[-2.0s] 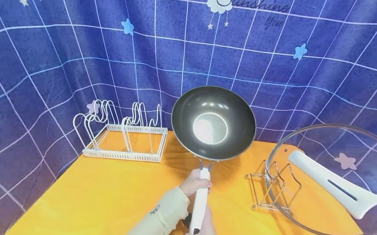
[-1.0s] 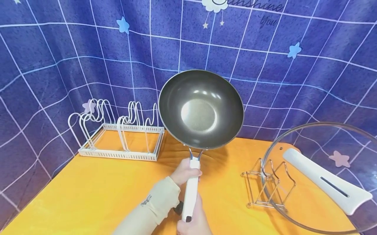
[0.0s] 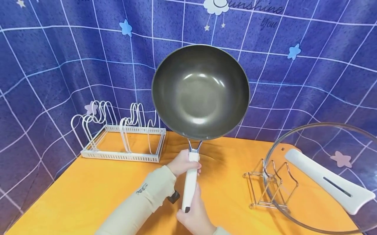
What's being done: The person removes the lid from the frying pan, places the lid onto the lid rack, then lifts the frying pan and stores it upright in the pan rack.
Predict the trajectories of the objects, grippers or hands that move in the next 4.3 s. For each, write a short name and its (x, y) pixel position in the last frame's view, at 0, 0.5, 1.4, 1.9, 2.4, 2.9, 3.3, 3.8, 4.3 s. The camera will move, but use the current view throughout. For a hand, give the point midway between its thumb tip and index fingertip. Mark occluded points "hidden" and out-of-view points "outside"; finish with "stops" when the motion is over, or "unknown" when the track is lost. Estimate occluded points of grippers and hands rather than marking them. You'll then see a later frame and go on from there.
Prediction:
white frying pan with dark interior: (200, 99) (190, 89) (183, 86) (176, 89) (178, 85) (176, 82) (172, 77) (162, 72) (151, 73)
left hand: (196, 164) (196, 161) (195, 167) (193, 170) (189, 163) (184, 164) (179, 164) (171, 162) (167, 163)
right hand: (183, 195) (184, 185) (186, 188) (188, 194) (183, 187) (175, 191) (169, 191) (164, 192) (164, 194)

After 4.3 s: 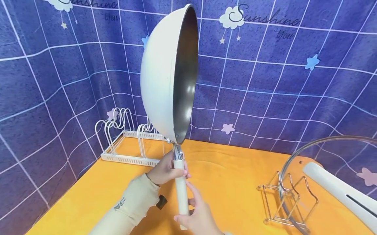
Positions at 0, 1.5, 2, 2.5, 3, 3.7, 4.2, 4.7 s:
white frying pan with dark interior: (169, 82) (157, 87) (158, 92) (159, 99) (159, 100) (158, 104) stops
left hand: (181, 168) (168, 167) (166, 165) (163, 167) (162, 168) stops
right hand: (177, 199) (162, 199) (159, 202) (156, 204) (154, 205) (154, 205) (153, 204) (151, 208)

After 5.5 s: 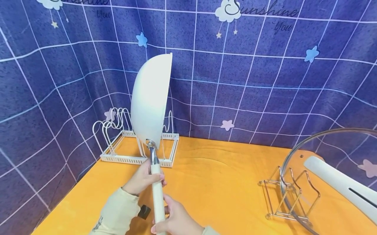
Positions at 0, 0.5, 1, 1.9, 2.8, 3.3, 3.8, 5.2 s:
white frying pan with dark interior: (150, 106) (153, 109) (153, 110) (155, 112) (158, 115) (159, 116) (160, 119) (163, 123)
left hand: (159, 170) (159, 172) (161, 172) (163, 173) (162, 173) (163, 173) (164, 175) (165, 178)
right hand: (149, 210) (149, 212) (150, 212) (152, 211) (151, 212) (152, 211) (153, 214) (155, 218)

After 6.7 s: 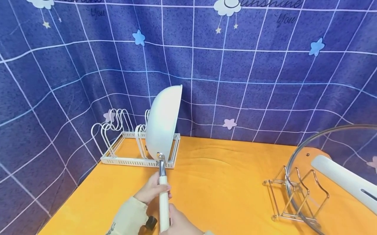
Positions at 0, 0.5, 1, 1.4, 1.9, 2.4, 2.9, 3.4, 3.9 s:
right hand: (156, 225) (154, 225) (148, 223) (148, 223) (150, 221) (149, 219) (146, 219) (145, 220) unknown

